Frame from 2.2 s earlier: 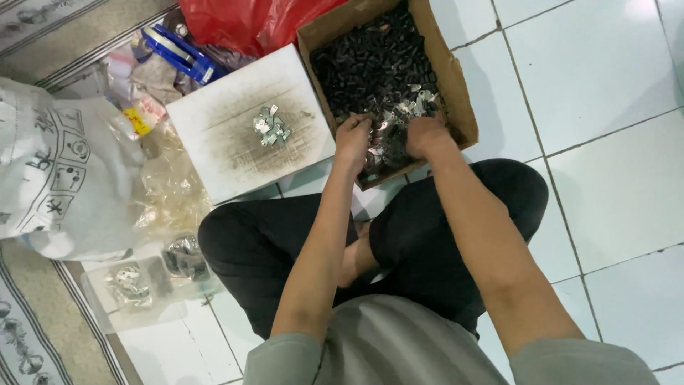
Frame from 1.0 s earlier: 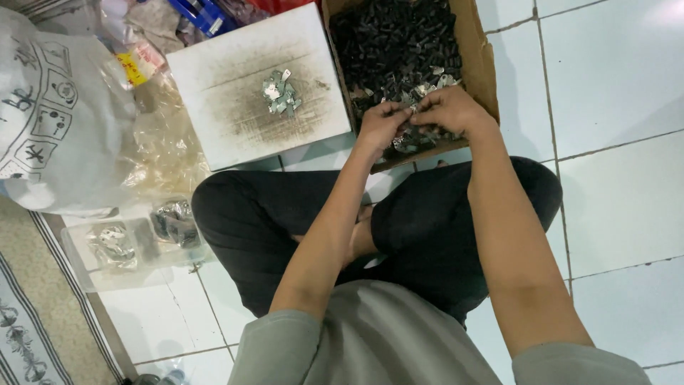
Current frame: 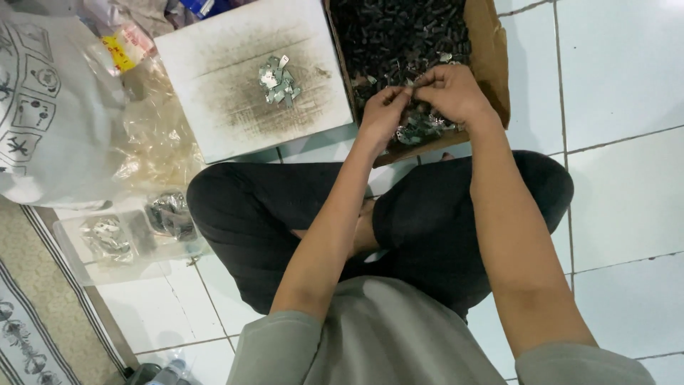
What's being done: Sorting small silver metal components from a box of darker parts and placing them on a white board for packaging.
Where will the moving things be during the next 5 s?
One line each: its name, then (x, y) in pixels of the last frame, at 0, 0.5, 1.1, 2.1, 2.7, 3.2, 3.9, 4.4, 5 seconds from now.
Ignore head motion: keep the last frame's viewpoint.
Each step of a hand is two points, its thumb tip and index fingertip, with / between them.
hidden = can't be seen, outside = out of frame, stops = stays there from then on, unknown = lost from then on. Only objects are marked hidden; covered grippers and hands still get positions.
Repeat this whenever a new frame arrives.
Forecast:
handful of small silver metal pieces: (410, 93) (404, 98) (387, 105) (374, 84) (272, 78) stops
left hand: (409, 89)/(415, 95) (400, 94)/(407, 92) (384, 87)/(394, 85) (373, 81)/(375, 77) (250, 102)/(248, 65) (251, 102)/(238, 78) (324, 145)/(322, 143) (333, 147)/(334, 149) (285, 121)/(282, 119)
right hand: (416, 92)/(415, 90) (424, 86)/(422, 88) (425, 124)/(423, 119) (384, 88)/(385, 85) (296, 89)/(283, 58) (386, 58)/(393, 34) (320, 159)/(323, 153) (327, 153)/(328, 152) (422, 107)/(424, 97)

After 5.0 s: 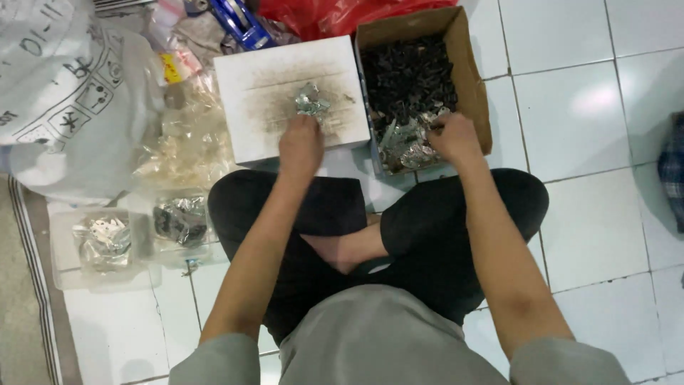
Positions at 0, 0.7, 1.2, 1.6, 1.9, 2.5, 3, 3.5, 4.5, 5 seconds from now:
left hand: (317, 134)/(315, 131) (365, 99)/(365, 94) (416, 124)/(412, 125) (401, 128)/(400, 124) (402, 124)/(403, 121) (407, 147)/(408, 151) (415, 132)/(416, 129) (409, 115)/(410, 120) (407, 147)/(404, 147) (414, 111)/(410, 113)
right hand: (429, 131)/(429, 125) (423, 152)/(425, 150) (416, 127)/(416, 127) (429, 152)/(430, 152) (426, 153)/(422, 156) (435, 145)/(431, 143) (433, 144)/(433, 143) (420, 158)/(420, 159) (433, 144)/(434, 153) (410, 160)/(412, 159)

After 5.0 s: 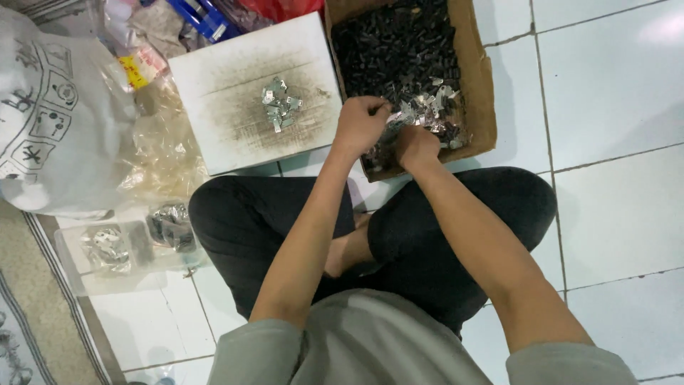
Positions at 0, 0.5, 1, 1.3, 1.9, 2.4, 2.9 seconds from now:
handful of small silver metal pieces: (389, 115) (373, 119) (386, 131) (372, 126) (282, 102) (282, 95) (277, 104)
left hand: (391, 107)/(390, 105) (368, 111)/(373, 112) (383, 115)/(394, 111) (362, 109)/(379, 101) (280, 101)/(280, 84) (266, 96)/(269, 82) (259, 107)/(263, 83)
right hand: (406, 149)/(409, 146) (398, 131)/(405, 128) (402, 124)/(408, 126) (384, 119)/(389, 122) (298, 106)/(295, 95) (287, 94)/(288, 87) (291, 105)/(284, 99)

